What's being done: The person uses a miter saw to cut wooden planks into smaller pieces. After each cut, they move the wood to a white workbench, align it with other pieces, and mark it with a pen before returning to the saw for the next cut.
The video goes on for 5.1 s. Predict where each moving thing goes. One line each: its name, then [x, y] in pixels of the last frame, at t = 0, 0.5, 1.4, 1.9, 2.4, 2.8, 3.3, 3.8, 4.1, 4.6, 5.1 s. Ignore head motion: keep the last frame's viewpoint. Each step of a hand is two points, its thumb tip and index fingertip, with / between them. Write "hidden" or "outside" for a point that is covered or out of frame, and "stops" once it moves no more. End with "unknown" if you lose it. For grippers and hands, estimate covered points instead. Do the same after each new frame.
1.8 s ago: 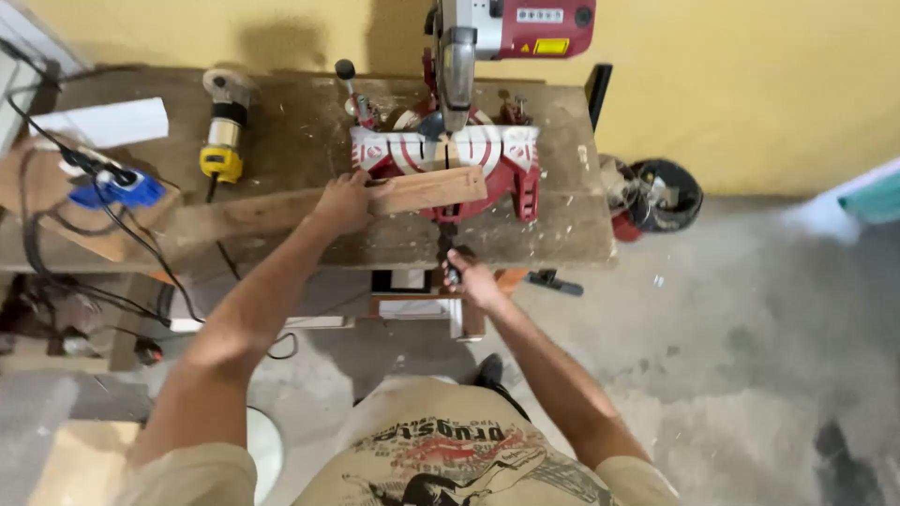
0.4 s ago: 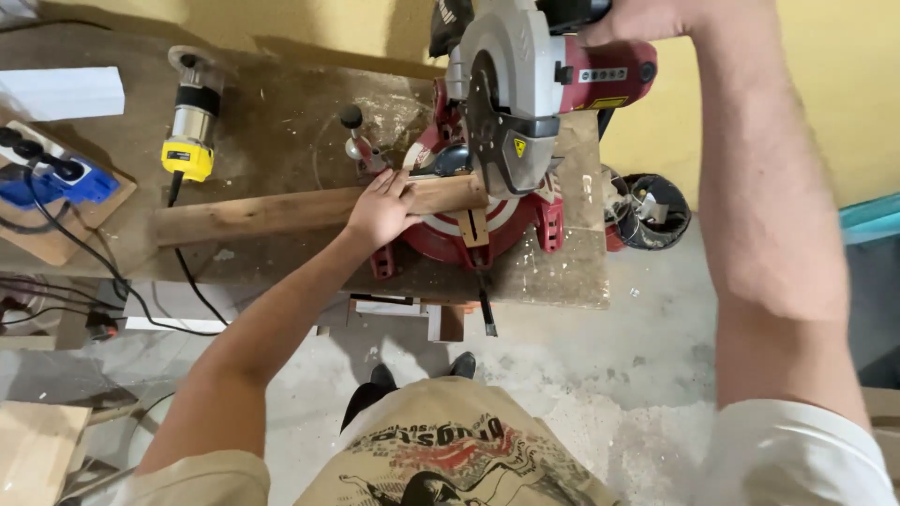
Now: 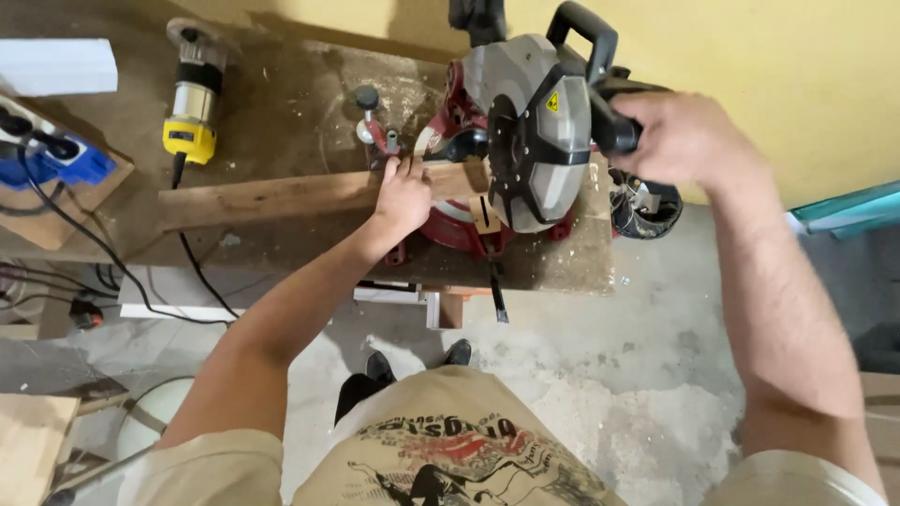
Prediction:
dark brown wooden plank: [323, 194] [321, 189] [320, 188] [319, 189] [317, 188] [319, 188] [319, 191] [322, 193] [320, 196] [380, 309] [448, 461]
red and grey miter saw: [532, 129] [522, 149] [521, 159] [516, 164] [512, 168] [519, 140] [525, 100] stops
small wooden end offcut: hidden hidden hidden hidden hidden hidden [487, 178] [486, 191] [556, 221] [651, 310] hidden
left hand: [433, 199]/[424, 177] [431, 200]/[423, 171] [429, 200]/[421, 172] [429, 200]/[421, 172] [429, 200]/[422, 171] [430, 200]/[422, 169] [423, 209]/[426, 174] [405, 217]/[423, 187] [401, 216]/[425, 187] [434, 293]/[456, 255] [479, 434]/[487, 401]
right hand: [612, 155]/[613, 139] [593, 188]/[618, 167] [582, 209]/[596, 185] [572, 220]/[585, 198] [560, 242]/[572, 214] [600, 167]/[607, 130] [633, 79]/[669, 32] [476, 185]/[494, 184] [555, 235]/[566, 229] [656, 291]/[644, 306] [544, 375]/[540, 373]

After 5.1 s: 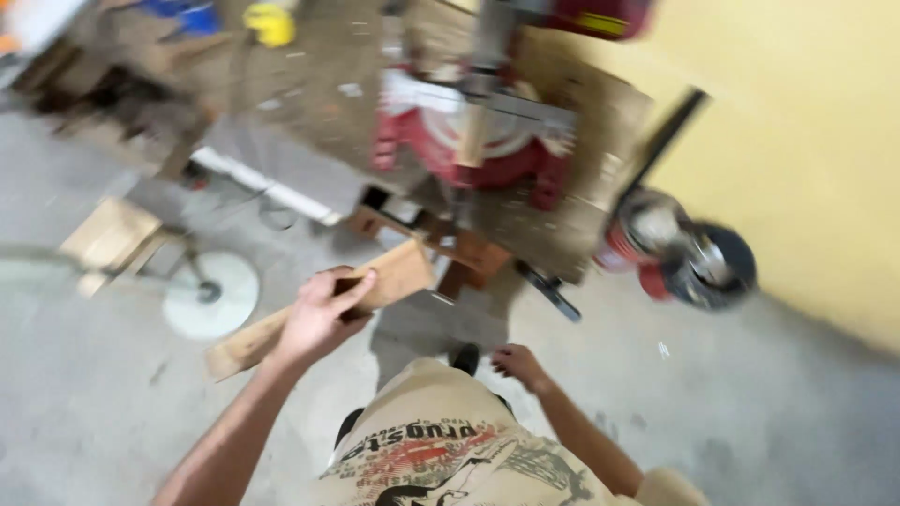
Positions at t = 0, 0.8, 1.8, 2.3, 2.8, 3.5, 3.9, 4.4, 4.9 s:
dark brown wooden plank: [321, 312] outside outside outside outside outside outside outside outside
left hand: [366, 317]/[376, 279] outside outside outside outside outside outside outside outside
right hand: [495, 353]/[494, 352] outside outside outside outside outside outside outside outside

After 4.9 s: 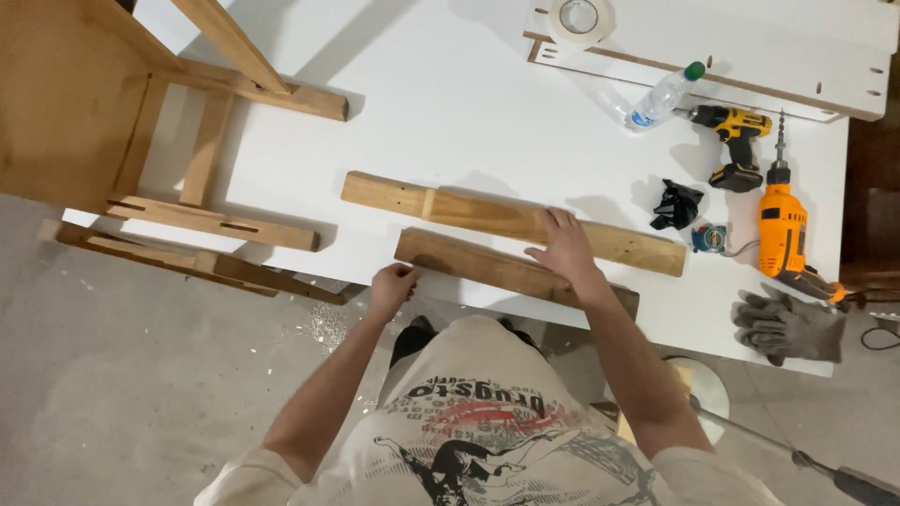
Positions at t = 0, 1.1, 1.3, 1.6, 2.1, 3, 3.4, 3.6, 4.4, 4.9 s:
short light wooden piece: [499, 216] [467, 256] [467, 255] [466, 256] [465, 256] [460, 257] [453, 257] [449, 258] [442, 258] [450, 259]
blue pen: hidden hidden hidden hidden hidden hidden hidden hidden [683, 234] [547, 275]
left hand: [418, 272]/[413, 275] [396, 242]/[394, 238] [395, 241]/[393, 238] [397, 240]/[393, 237] [391, 241]/[390, 233] [441, 273]/[455, 258] [455, 279]/[456, 258] [449, 276]/[456, 261] [455, 275]/[465, 266] [462, 271]/[474, 262]
right hand: [526, 253]/[540, 215] [480, 285]/[488, 250] [480, 285]/[485, 248] [480, 284]/[485, 248] [481, 287]/[485, 250] [532, 281]/[542, 282] [526, 279]/[542, 287] [529, 280]/[544, 287] [683, 237]/[685, 237] [541, 273]/[540, 269]

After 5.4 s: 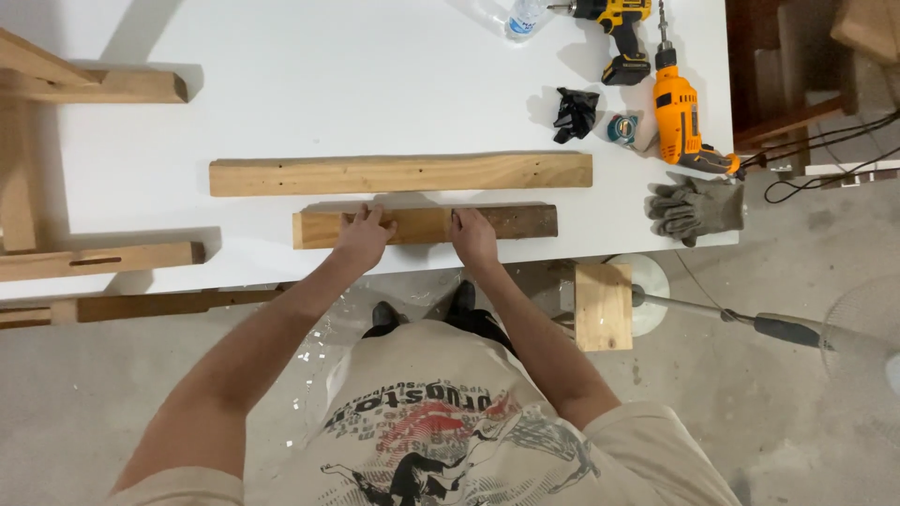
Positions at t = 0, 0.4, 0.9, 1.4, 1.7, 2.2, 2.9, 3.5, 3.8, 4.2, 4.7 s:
dark brown wooden plank: [426, 226] [426, 226] [426, 226] [426, 226] [426, 226] [426, 226] [426, 226] [423, 230] [528, 324] outside outside
short light wooden piece: [373, 228] [373, 227] [373, 227] [372, 227] [372, 226] [378, 228] [392, 117] [395, 127] [395, 127] hidden hidden
blue pen: [456, 219] [464, 245] [457, 219] [455, 216] [461, 247] [603, 207] [598, 208] [598, 208] [598, 208] [598, 208] hidden
left hand: [371, 243]/[394, 229] [371, 243]/[393, 231] [372, 241]/[394, 231] [372, 241]/[393, 231] [373, 240]/[393, 229] [381, 240]/[395, 229] [393, 127]/[405, 113] [407, 253]/[411, 211] [510, 337]/[536, 316] outside outside
right hand: [456, 218]/[456, 219] [463, 243]/[465, 248] [456, 219]/[457, 225] [454, 216]/[458, 221] [465, 246]/[465, 250] [603, 212]/[605, 207] [564, 317]/[563, 322] [541, 441]/[531, 440] [558, 483]/[556, 480] outside outside

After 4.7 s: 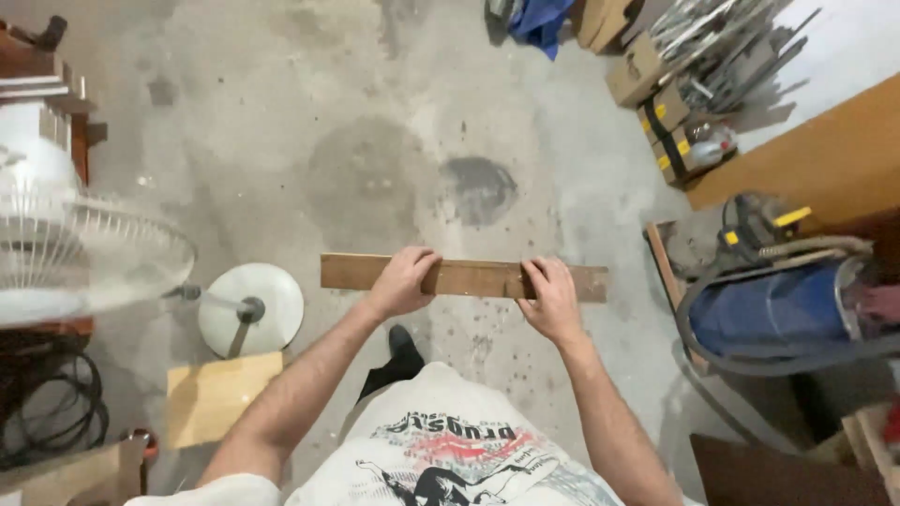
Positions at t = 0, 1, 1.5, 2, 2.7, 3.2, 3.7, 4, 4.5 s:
dark brown wooden plank: [464, 278] outside outside outside outside outside outside outside outside
left hand: [428, 286]/[439, 247] outside outside outside outside outside outside outside outside
right hand: [522, 292]/[525, 254] outside outside outside outside outside outside outside outside

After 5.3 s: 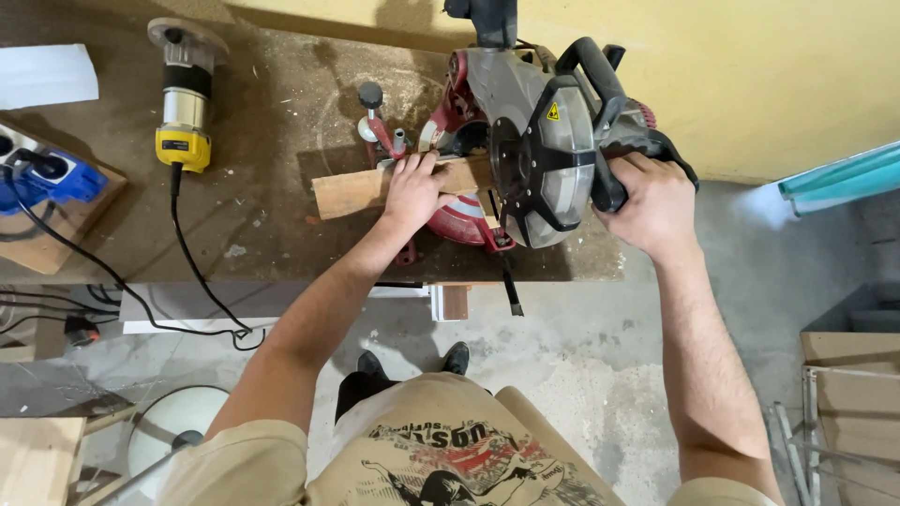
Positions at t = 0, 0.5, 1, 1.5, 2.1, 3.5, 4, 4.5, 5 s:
dark brown wooden plank: [450, 177] [449, 177] [449, 178] [443, 178] [407, 182] [394, 187] [393, 189] [373, 177] [373, 177]
red and grey miter saw: [541, 152] [546, 147] [541, 151] [539, 153] [533, 154] [544, 87] stops
weathered rectangular wooden offcut: hidden hidden hidden hidden hidden [554, 196] [547, 174] [624, 253] [718, 320]
left hand: [451, 202]/[449, 173] [447, 201]/[444, 174] [445, 199]/[443, 176] [446, 201]/[444, 173] [445, 200]/[443, 174] [442, 215]/[441, 185] [443, 216]/[442, 186] [560, 256]/[549, 237] [713, 323]/[685, 317]
right hand: [598, 202]/[610, 181] [605, 190]/[619, 163] [602, 200]/[616, 176] [595, 206]/[609, 187] [591, 210]/[602, 195] [647, 140]/[671, 120] [536, 168]/[536, 180] [618, 261]/[616, 263] [711, 347]/[692, 342]

